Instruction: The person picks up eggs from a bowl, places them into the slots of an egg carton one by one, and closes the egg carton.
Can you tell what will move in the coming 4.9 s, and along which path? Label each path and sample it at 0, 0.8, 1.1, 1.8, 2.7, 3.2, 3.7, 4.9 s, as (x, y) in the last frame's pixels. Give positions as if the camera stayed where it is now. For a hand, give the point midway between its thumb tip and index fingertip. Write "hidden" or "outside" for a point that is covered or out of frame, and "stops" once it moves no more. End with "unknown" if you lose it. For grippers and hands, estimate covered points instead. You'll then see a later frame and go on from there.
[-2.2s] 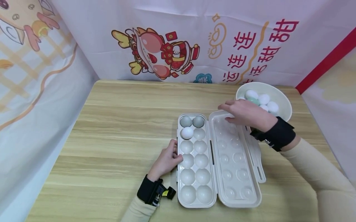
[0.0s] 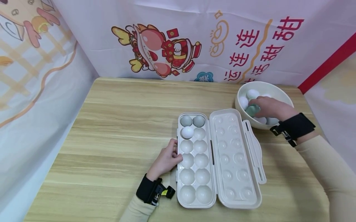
green egg: (253, 111) (252, 111) (251, 111) (251, 110) (255, 111) (261, 106) (256, 105) (205, 130)
right hand: (248, 112) (247, 113) (247, 113) (246, 111) (252, 110) (256, 109) (250, 109) (202, 131)

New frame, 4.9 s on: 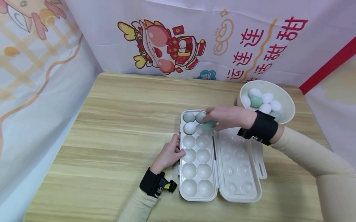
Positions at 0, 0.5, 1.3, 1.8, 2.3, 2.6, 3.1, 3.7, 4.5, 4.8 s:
right hand: (205, 127) (200, 131) (200, 128) (209, 113) (220, 99) (232, 93) (245, 90) (249, 99) stops

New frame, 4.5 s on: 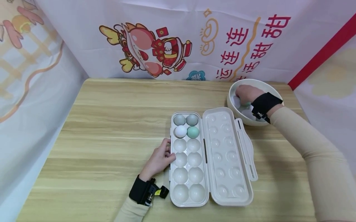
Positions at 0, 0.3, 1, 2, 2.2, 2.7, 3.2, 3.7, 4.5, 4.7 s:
green egg: (245, 104) (244, 103) (245, 102) (248, 96) (243, 97) (227, 105) (217, 115) (203, 127) (181, 146) (179, 146)
right hand: (239, 100) (239, 100) (241, 101) (242, 100) (238, 100) (223, 109) (213, 118) (201, 127) (180, 143) (176, 144)

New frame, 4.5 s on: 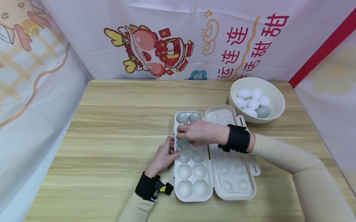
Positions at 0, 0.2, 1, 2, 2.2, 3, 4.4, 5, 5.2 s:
right hand: (183, 140) (180, 141) (181, 142) (199, 117) (208, 107) (239, 93) (239, 93) stops

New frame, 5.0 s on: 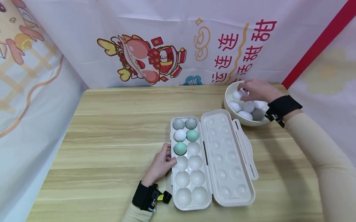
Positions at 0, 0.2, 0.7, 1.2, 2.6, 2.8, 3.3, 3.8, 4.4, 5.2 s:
white egg: (239, 94) (239, 94) (234, 97) (219, 107) (196, 142) (195, 146) (193, 149) stops
right hand: (236, 97) (236, 97) (230, 100) (218, 108) (195, 140) (194, 142) (193, 148) (193, 147) (191, 148) (190, 147)

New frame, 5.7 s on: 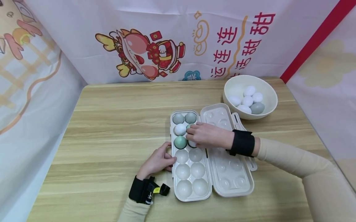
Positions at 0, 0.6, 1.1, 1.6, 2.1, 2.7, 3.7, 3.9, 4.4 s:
right hand: (191, 141) (196, 127) (209, 110) (221, 103) (230, 97) (227, 100) (228, 99) stops

